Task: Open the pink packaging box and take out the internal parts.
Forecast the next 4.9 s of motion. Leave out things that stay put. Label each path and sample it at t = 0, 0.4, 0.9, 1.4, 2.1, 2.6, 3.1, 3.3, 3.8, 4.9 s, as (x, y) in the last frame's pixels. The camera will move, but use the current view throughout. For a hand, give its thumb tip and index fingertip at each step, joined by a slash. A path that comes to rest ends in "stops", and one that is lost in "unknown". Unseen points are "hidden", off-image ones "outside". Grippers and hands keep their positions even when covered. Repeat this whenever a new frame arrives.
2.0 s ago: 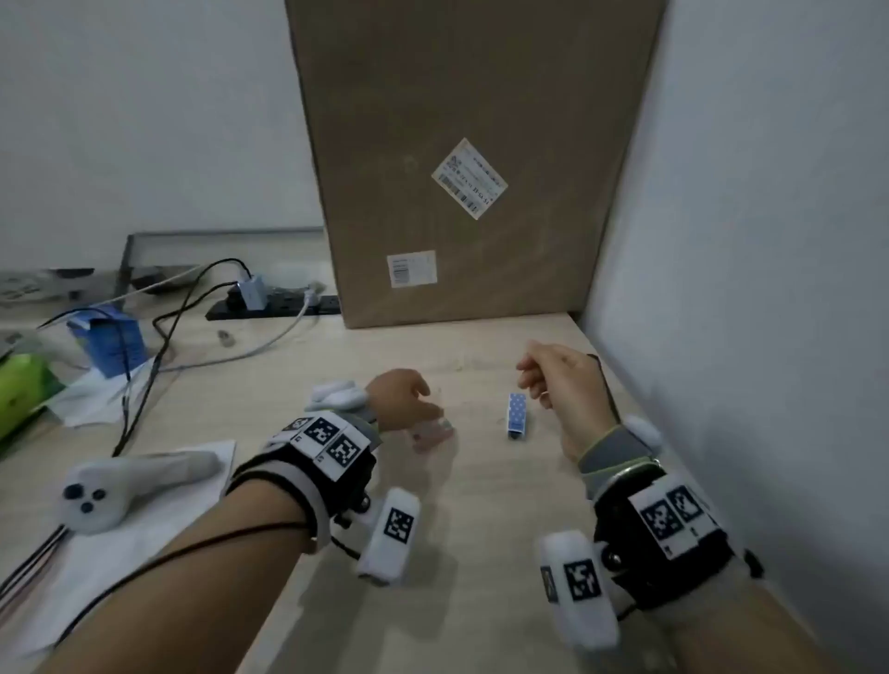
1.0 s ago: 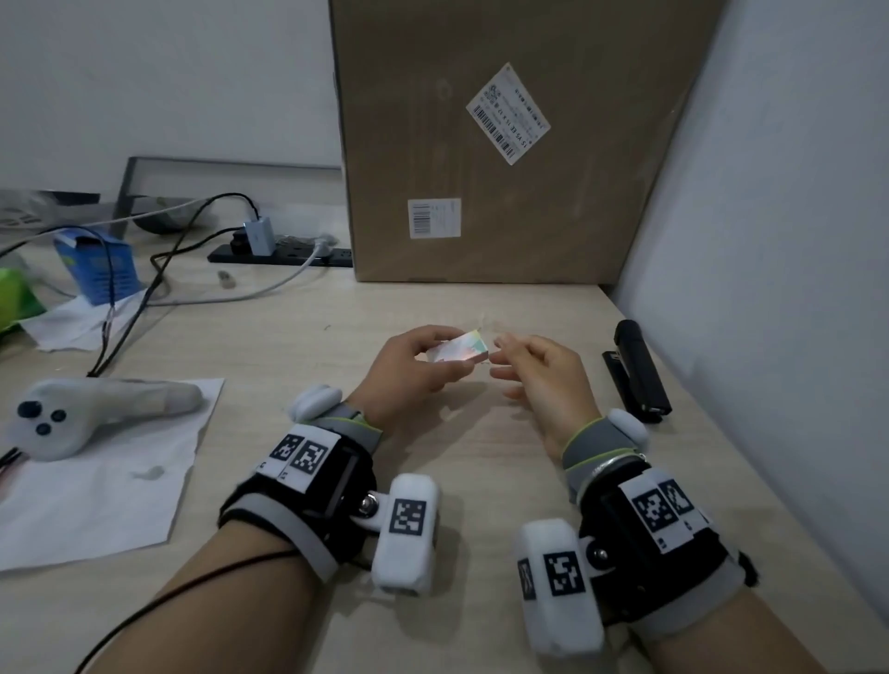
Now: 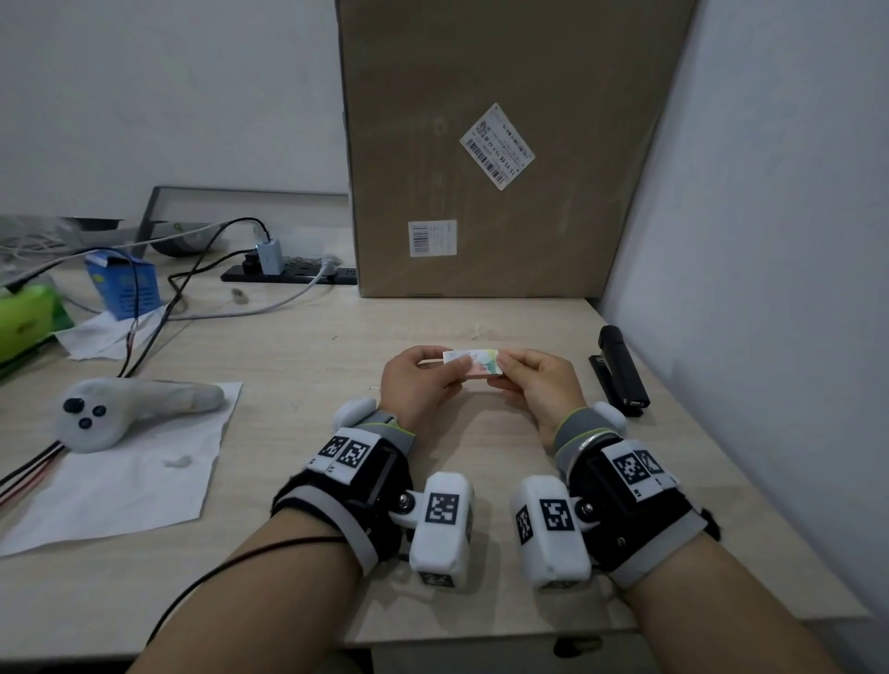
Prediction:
small pink and white staple box: (472, 363) (472, 362) (470, 353) (471, 356) (451, 355) stops
left hand: (468, 358)/(454, 357) (463, 354)/(452, 355) (459, 347)/(455, 348) (452, 345)/(440, 347) (473, 354)/(475, 352) (469, 354)/(466, 356) (468, 355)/(451, 350) (469, 353)/(459, 355) (464, 348)/(449, 346) (473, 349)/(455, 347)
right hand: (499, 356)/(489, 352) (501, 354)/(488, 344) (499, 350)/(492, 337) (514, 351)/(507, 342) (497, 351)/(491, 342) (479, 362)/(481, 357) (478, 372)/(485, 371) (480, 374)/(486, 372) (491, 356)/(494, 354) (484, 357)/(490, 361)

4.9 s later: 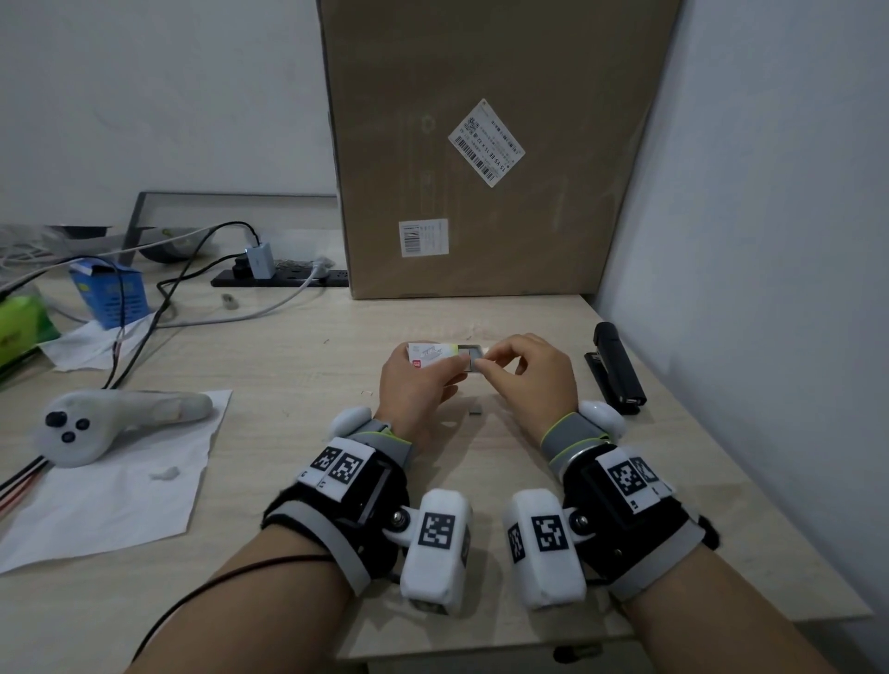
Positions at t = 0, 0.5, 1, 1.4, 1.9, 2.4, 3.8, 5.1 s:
small pink and white staple box: (442, 354) (442, 352) (428, 351) (439, 346) (450, 352) (454, 355) (461, 356) (487, 353)
longer strip of staples: hidden (489, 349) (490, 403) stops
left hand: (466, 350)/(448, 348) (460, 348)/(438, 343) (446, 346)/(427, 347) (458, 346)/(453, 341) (471, 350)/(450, 337) (482, 353)/(456, 338) (474, 347)/(478, 343) (472, 358)/(481, 347)
right hand: (477, 359)/(482, 363) (496, 351)/(494, 355) (501, 391)/(498, 401) (507, 333)/(495, 321) (495, 348)/(485, 333) (488, 354)/(488, 337) (488, 350)/(491, 338) (469, 383)/(481, 327)

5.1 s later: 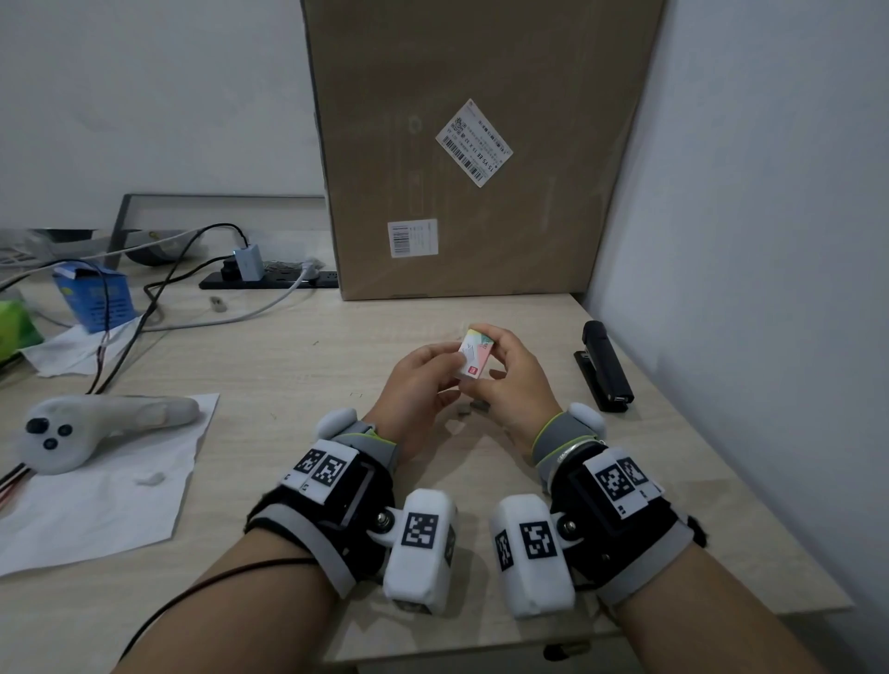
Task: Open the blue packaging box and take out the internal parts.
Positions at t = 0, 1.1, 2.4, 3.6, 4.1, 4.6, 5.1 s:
small pink and white staple box: (475, 353) (426, 380) hidden hidden hidden hidden hidden
blue dotted mini stapler: hidden (519, 367) (476, 355) (502, 341) (518, 346) (508, 348) (490, 349)
short strip of staples: (464, 410) (464, 410) (464, 410) (464, 410) (469, 409) (457, 382) (461, 355)
left hand: (460, 358)/(470, 347) (408, 367)/(408, 355) (476, 366)/(464, 369) (467, 358)/(460, 350) (477, 402)/(460, 399) (452, 379)/(456, 375) (455, 361)/(462, 351)
right hand: (458, 383)/(469, 327) (498, 374)/(522, 356) (462, 353)/(469, 349) (522, 322)/(502, 336) (536, 329)/(523, 337) (526, 333)/(515, 343) (503, 334)/(488, 340)

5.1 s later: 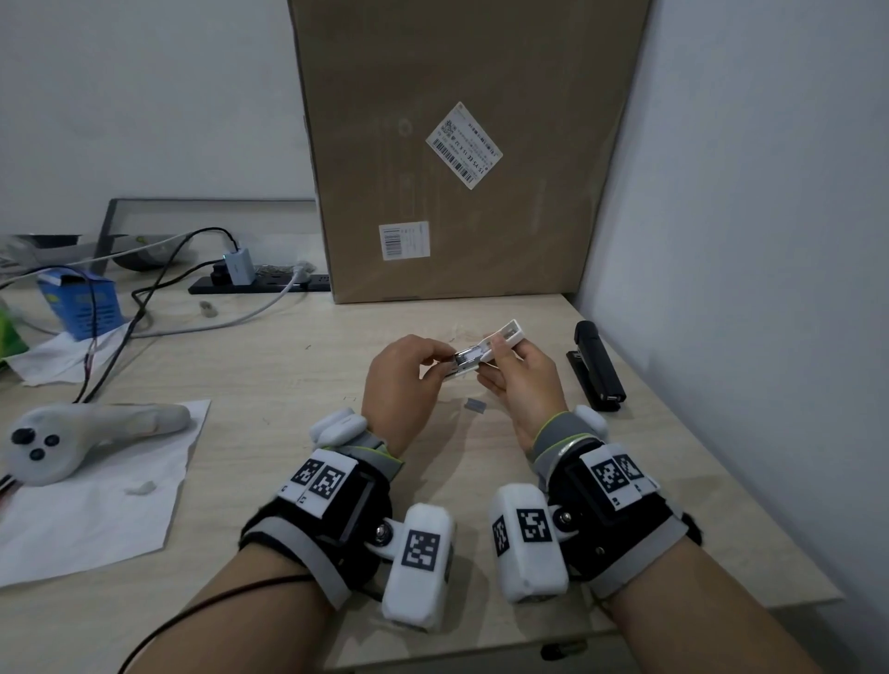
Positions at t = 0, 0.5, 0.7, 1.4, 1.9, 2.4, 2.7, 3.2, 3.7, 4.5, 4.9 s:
blue dotted mini stapler: (483, 350) (484, 350) (485, 350) (489, 346) (490, 345) (490, 344) (484, 346) (475, 350) (458, 353) (447, 375) (445, 378)
left hand: (448, 363)/(455, 353) (445, 361)/(452, 350) (446, 362)/(454, 350) (449, 359)/(454, 350) (453, 355)/(454, 349) (451, 350)/(454, 347) (443, 358)/(445, 351) (436, 354)/(452, 350) (439, 352)/(458, 354) (437, 361)/(444, 371) (435, 365)/(438, 376)
right hand: (495, 336)/(481, 341) (494, 336)/(481, 340) (496, 336)/(482, 340) (501, 332)/(485, 336) (504, 330)/(487, 335) (504, 331)/(488, 335) (499, 331)/(484, 336) (487, 332)/(482, 324) (472, 348)/(460, 328) (449, 367)/(445, 353) (448, 372)/(441, 357)

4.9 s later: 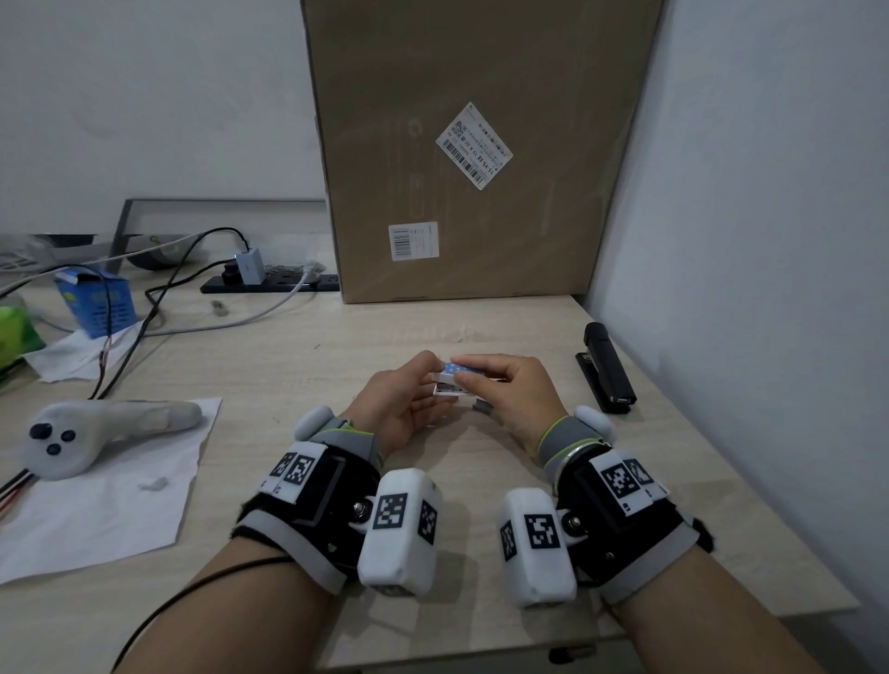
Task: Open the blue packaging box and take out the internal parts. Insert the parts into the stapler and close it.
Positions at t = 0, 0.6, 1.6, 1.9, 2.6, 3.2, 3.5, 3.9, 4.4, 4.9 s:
blue dotted mini stapler: (454, 378) (468, 354) (462, 389) stops
black stapler: (606, 368) (606, 368) (606, 368) (606, 368) (606, 368) (596, 355) (547, 330) (498, 353) (501, 357) (556, 370)
longer strip of staples: (482, 407) (482, 407) (481, 402) (486, 369) (461, 350) hidden hidden hidden hidden hidden
left hand: (444, 365)/(447, 377) (446, 340)/(458, 349) (449, 375)/(449, 381) (450, 363)/(452, 359) (453, 346)/(458, 353) (446, 349)/(455, 351) (456, 346)/(468, 351) (469, 348)/(480, 351) (475, 354)/(482, 353) (489, 356)/(502, 355)
right hand: (457, 372)/(450, 358) (463, 368)/(476, 352) (475, 405)/(481, 399) (486, 369)/(488, 371) (486, 359)/(471, 347) (598, 370)/(606, 368) (567, 341)/(567, 322) (508, 357)/(495, 335) (496, 351)/(493, 346) (601, 317)/(579, 332)

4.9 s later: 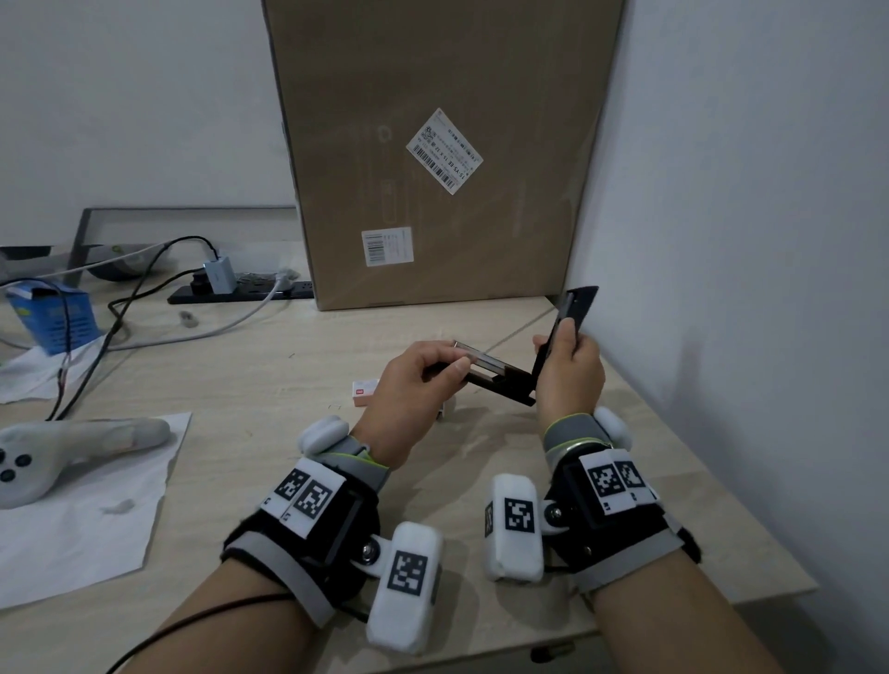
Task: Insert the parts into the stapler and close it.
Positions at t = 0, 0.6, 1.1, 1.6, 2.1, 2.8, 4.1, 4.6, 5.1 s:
left hand: (463, 361)/(477, 359) (463, 366)/(474, 365) (454, 361)/(457, 354) (456, 371)/(461, 369) (454, 374)/(458, 368) (458, 378)/(450, 351) (444, 389)/(454, 390) (450, 399)/(448, 402) (440, 358)/(460, 376)
right hand: (572, 319)/(552, 333) (596, 350)/(571, 346) (586, 339)/(554, 335) (583, 343)/(554, 336) (584, 342)/(554, 335) (601, 346)/(571, 334) (596, 329)/(562, 318) (584, 326)/(548, 317) (604, 335)/(575, 320)

